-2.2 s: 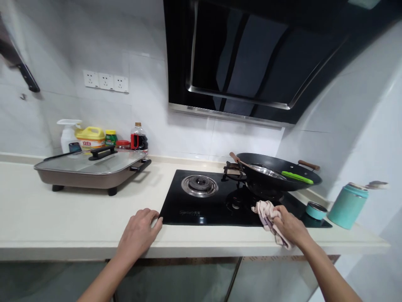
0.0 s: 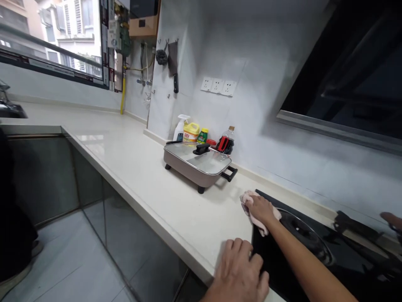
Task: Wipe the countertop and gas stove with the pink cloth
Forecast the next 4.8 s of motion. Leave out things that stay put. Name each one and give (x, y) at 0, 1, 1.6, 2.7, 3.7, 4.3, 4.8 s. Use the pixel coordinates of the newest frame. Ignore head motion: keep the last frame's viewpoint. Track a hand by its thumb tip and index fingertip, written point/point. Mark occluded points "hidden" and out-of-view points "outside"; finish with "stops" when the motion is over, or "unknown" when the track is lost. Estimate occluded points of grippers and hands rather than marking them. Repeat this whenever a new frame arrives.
pink cloth: (256, 211) (213, 222) (234, 199) (193, 259) outside (237, 286) outside
left hand: (263, 272)/(258, 268) (184, 197)/(181, 188) (184, 200)/(182, 203) (182, 197)/(179, 200) (180, 196)/(177, 195) (181, 194)/(176, 193) (181, 191)/(176, 192)
right hand: (249, 200)/(250, 197) (205, 218)/(202, 204) (230, 192)/(229, 186) (182, 285)/(179, 249) outside (226, 291)/(225, 264) outside

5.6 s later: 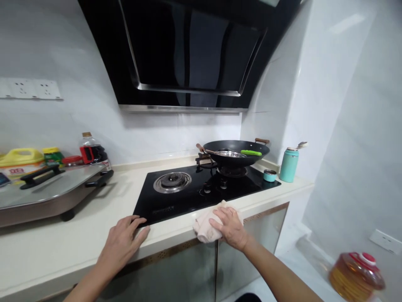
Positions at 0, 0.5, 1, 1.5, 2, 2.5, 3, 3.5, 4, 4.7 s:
pink cloth: (210, 223) (252, 208) (269, 203) (241, 213) (173, 239) (169, 226) (182, 214) (148, 222) (146, 233) (170, 218)
left hand: (146, 229)/(146, 224) (147, 227)/(145, 223) (146, 227)/(146, 223) (146, 227)/(146, 224) (143, 223)/(144, 227) (126, 220)/(135, 225) (140, 223)/(142, 227) (134, 222)/(134, 217) (123, 224)/(126, 217) (130, 222)/(136, 224)
right hand: (216, 232)/(209, 222) (257, 216)/(252, 199) (271, 212)/(270, 194) (244, 224)/(234, 205) (171, 259)/(164, 232) (165, 212)/(168, 197) (178, 215)/(178, 202) (147, 222)/(143, 212) (150, 222)/(148, 218) (166, 196)/(167, 193)

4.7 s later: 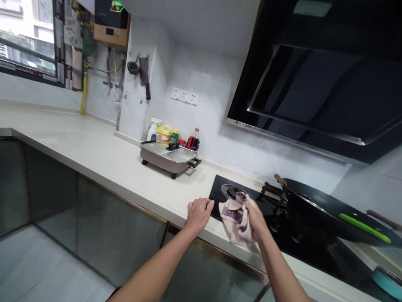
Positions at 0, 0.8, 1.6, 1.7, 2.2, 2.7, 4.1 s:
pink cloth: (237, 221) (233, 224) (250, 216) (252, 212) (261, 225) (273, 250) (235, 241)
left hand: (211, 202)/(212, 206) (245, 235)/(240, 215) (259, 218)/(256, 205) (260, 213)/(259, 205) (274, 231)/(269, 218) (293, 274)/(288, 249) (239, 258)/(232, 232)
right hand: (242, 201)/(239, 198) (285, 239)/(280, 237) (295, 247)/(293, 250) (295, 247)/(293, 250) (298, 250)/(293, 249) (298, 252)/(294, 249) (295, 254)/(292, 252)

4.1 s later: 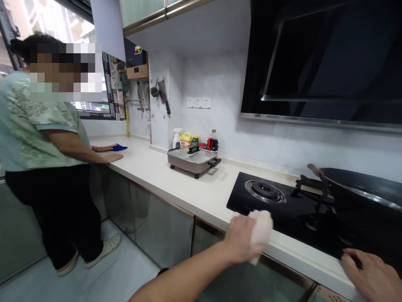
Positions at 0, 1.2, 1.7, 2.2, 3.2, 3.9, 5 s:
pink cloth: (259, 232) (171, 193) (190, 199) (264, 234) (257, 211) (250, 211) (238, 242)
left hand: (264, 248)/(256, 224) (166, 205)/(169, 187) (183, 211)/(188, 194) (250, 250)/(257, 225) (258, 202)/(252, 195) (249, 191)/(247, 194) unknown

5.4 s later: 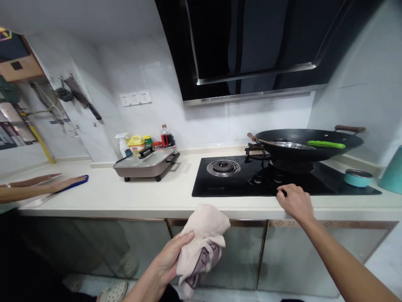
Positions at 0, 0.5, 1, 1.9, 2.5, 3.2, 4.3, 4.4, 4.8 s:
pink cloth: (202, 245) (210, 255) (225, 242) (219, 197) (227, 194) (242, 170) (241, 190) (244, 193) (220, 195)
left hand: (197, 236)/(203, 233) (202, 237)/(208, 234) (220, 252)/(221, 242) (203, 177)/(202, 169) (246, 195)/(240, 184) (258, 169)/(256, 166) (261, 194)/(256, 183) (265, 197)/(260, 185) (236, 198)/(234, 187)
right hand: (281, 192)/(278, 191) (251, 205)/(247, 197) (224, 223)/(227, 227) (240, 175)/(240, 174) (288, 187)/(288, 189) (287, 188)/(287, 191) (290, 190)/(288, 190) stops

